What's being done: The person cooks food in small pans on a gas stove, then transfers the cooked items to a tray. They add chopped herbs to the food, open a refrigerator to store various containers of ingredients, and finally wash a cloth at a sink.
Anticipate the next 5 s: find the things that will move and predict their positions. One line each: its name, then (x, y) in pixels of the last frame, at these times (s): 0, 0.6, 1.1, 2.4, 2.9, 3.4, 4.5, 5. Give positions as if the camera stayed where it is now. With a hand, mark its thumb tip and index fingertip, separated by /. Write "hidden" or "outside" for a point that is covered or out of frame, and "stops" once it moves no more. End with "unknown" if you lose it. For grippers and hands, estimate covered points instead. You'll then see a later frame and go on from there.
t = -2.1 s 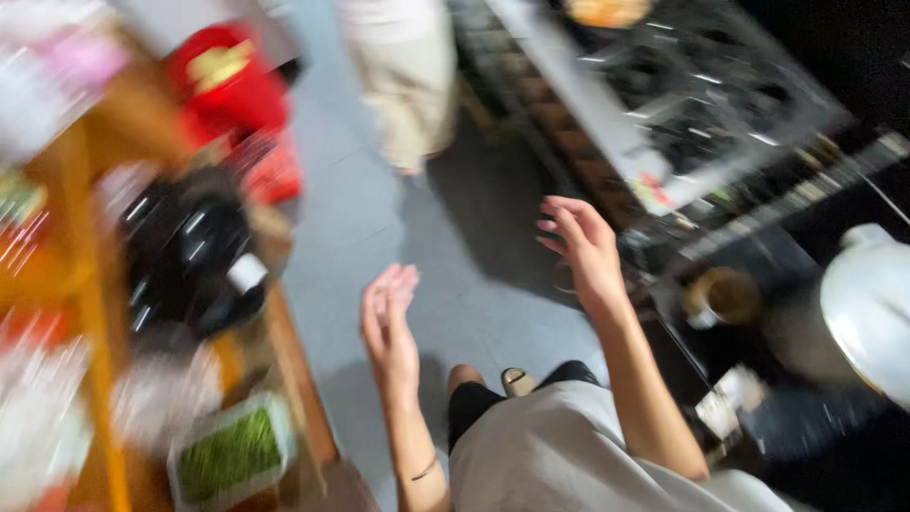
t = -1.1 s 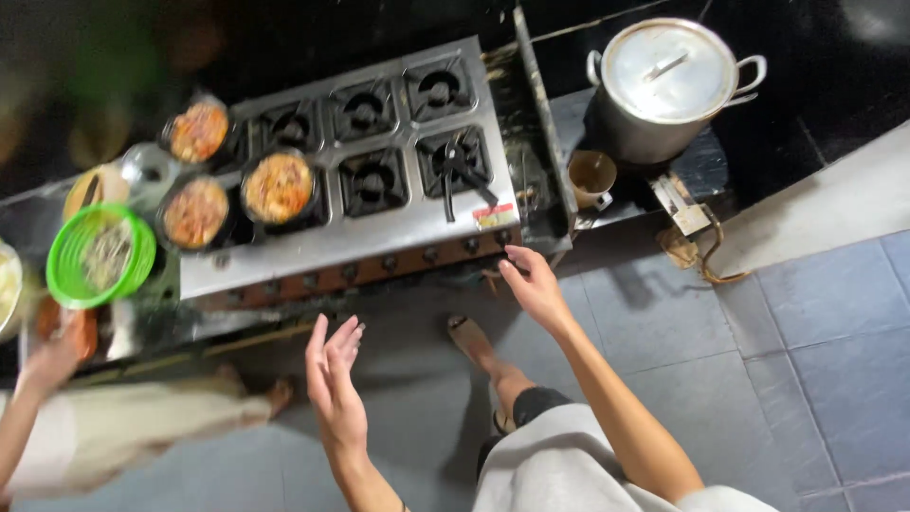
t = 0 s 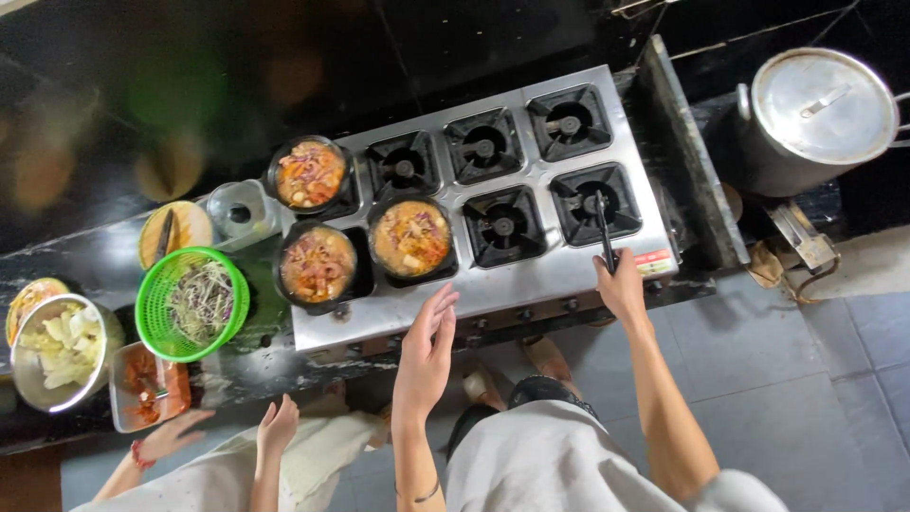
black pot gripper: (604, 230) (430, 335) (406, 313) (395, 299) (395, 300) (394, 299) (403, 303) (424, 304)
left hand: (449, 311)/(448, 284) (332, 350)/(335, 322) (323, 370)/(329, 340) (392, 341)/(379, 347) (372, 350)/(356, 348) (349, 357)/(334, 356) (439, 325)/(445, 325) (463, 325)/(467, 324)
right hand: (595, 258)/(611, 257) (436, 342)/(438, 355) (418, 324)/(426, 339) (408, 309)/(422, 330) (408, 309)/(425, 331) (408, 310)/(424, 332) (423, 318)/(433, 330) (444, 315)/(456, 328)

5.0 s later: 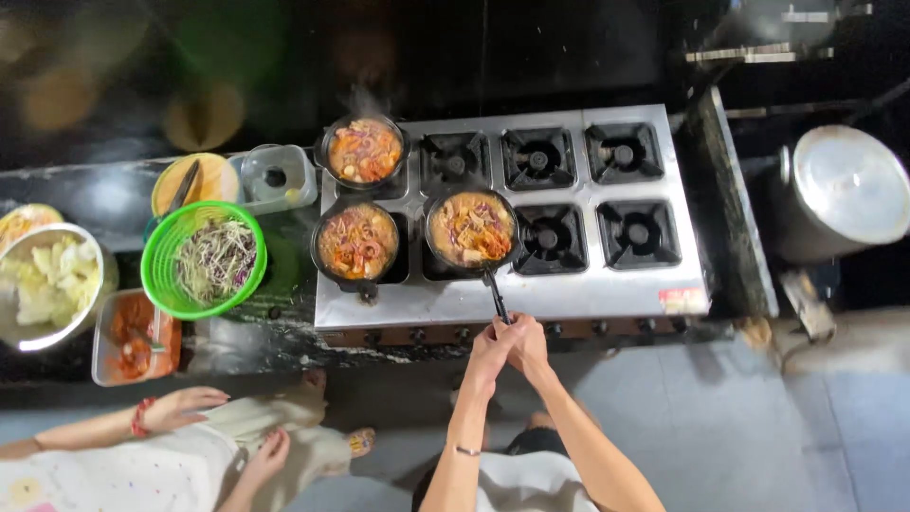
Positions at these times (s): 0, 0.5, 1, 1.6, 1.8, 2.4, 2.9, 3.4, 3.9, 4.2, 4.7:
black pot gripper: (498, 299) (539, 319) (536, 442) outside outside outside outside outside outside outside outside
small black pot of noodles: (472, 228) (480, 274) (455, 457) outside outside outside outside stops
left hand: (521, 329)/(516, 330) (581, 340)/(574, 337) (589, 452)/(579, 440) outside outside outside outside outside outside outside outside
right hand: (495, 317)/(502, 332) (547, 336)/(567, 340) (554, 456)/(565, 448) outside outside outside outside outside outside outside outside

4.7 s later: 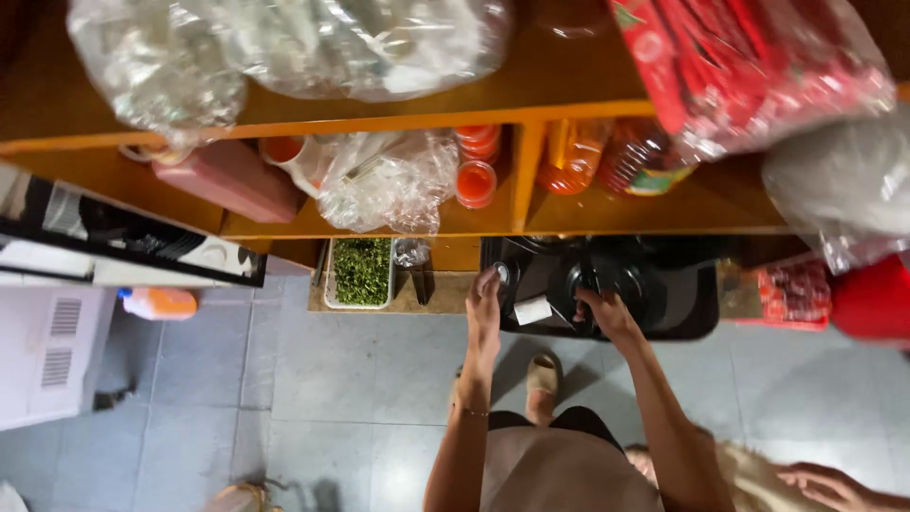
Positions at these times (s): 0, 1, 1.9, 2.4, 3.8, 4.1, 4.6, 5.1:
black pot gripper: (584, 277) outside outside outside outside (783, 489) (700, 321) (678, 293)
small black pot of noodles: outside outside outside outside outside (795, 398) (712, 256) (702, 236)
left hand: (494, 279)/(495, 270) outside outside outside outside (677, 432)/(681, 443) (566, 358)/(573, 360) (499, 301)/(498, 303)
right hand: (580, 290)/(576, 296) outside outside outside outside outside (695, 342)/(688, 364) (669, 309)/(658, 327)

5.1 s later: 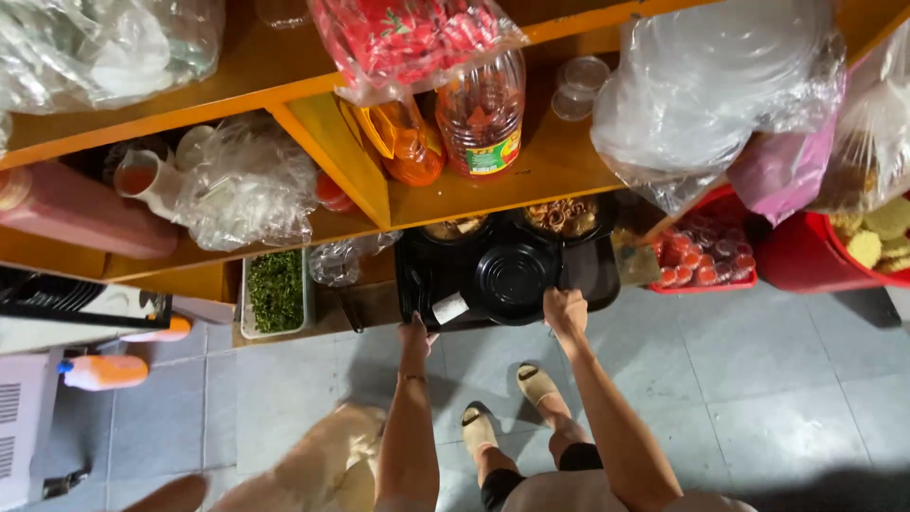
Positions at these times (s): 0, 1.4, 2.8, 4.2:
black pot gripper: (562, 270) (553, 277) (652, 365) outside
left hand: (418, 309)/(420, 311) (400, 307)/(388, 301) (541, 344)/(552, 331) outside
right hand: (555, 287)/(552, 306) (538, 288)/(537, 300) (638, 374)/(621, 377) outside

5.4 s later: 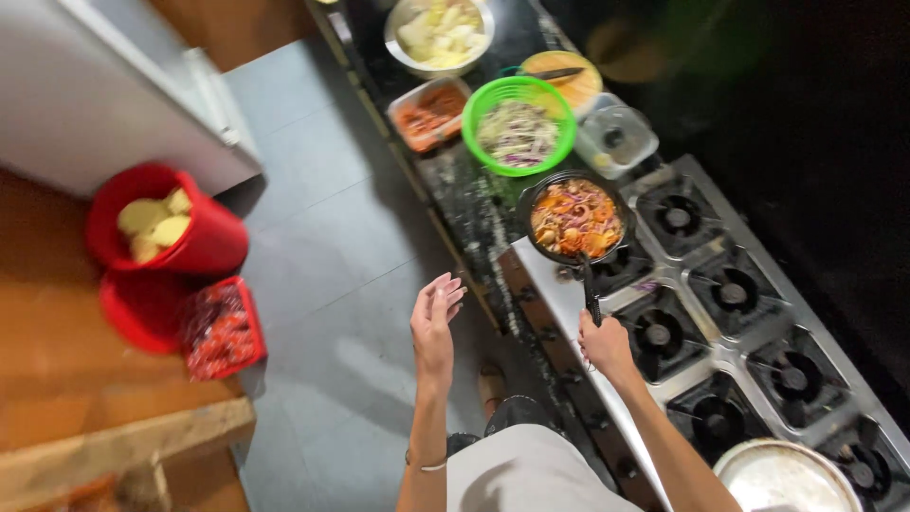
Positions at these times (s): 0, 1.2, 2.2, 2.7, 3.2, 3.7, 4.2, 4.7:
black pot gripper: (590, 296) outside outside outside outside outside outside outside
small black pot of noodles: (576, 219) outside outside outside outside outside outside outside
left hand: (438, 291)/(448, 275) outside outside outside outside outside outside outside
right hand: (582, 311)/(584, 337) outside outside outside outside outside outside outside

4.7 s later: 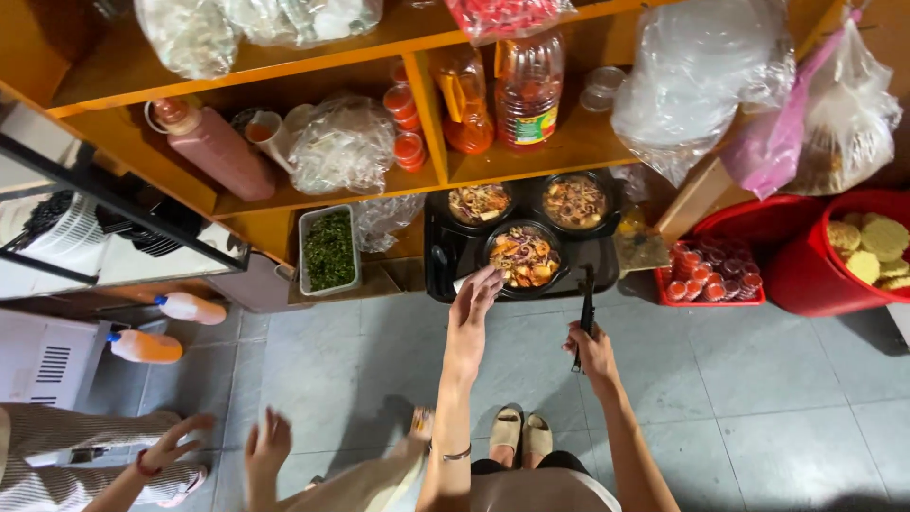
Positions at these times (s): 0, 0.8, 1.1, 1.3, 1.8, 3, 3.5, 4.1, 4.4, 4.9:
black pot gripper: (586, 313) (635, 325) (636, 325) (633, 325) (631, 322) (638, 330) (610, 337) (631, 346) (628, 339) (640, 313)
left hand: (484, 286)/(494, 267) (531, 296)/(538, 279) (526, 292)/(535, 277) (524, 291)/(533, 275) (522, 288)/(530, 272) (546, 290)/(562, 286) (541, 306)/(548, 302) (560, 316)/(559, 312) (557, 311)/(549, 309) (594, 308)/(576, 308)
right hand: (574, 330)/(570, 329) (618, 338)/(613, 333) (618, 338)/(613, 334) (617, 337)/(611, 334) (614, 333)/(608, 330) (618, 340)/(615, 335) (591, 346)/(588, 341) (608, 354)/(605, 348) (606, 348)/(602, 343) (625, 329)/(617, 323)

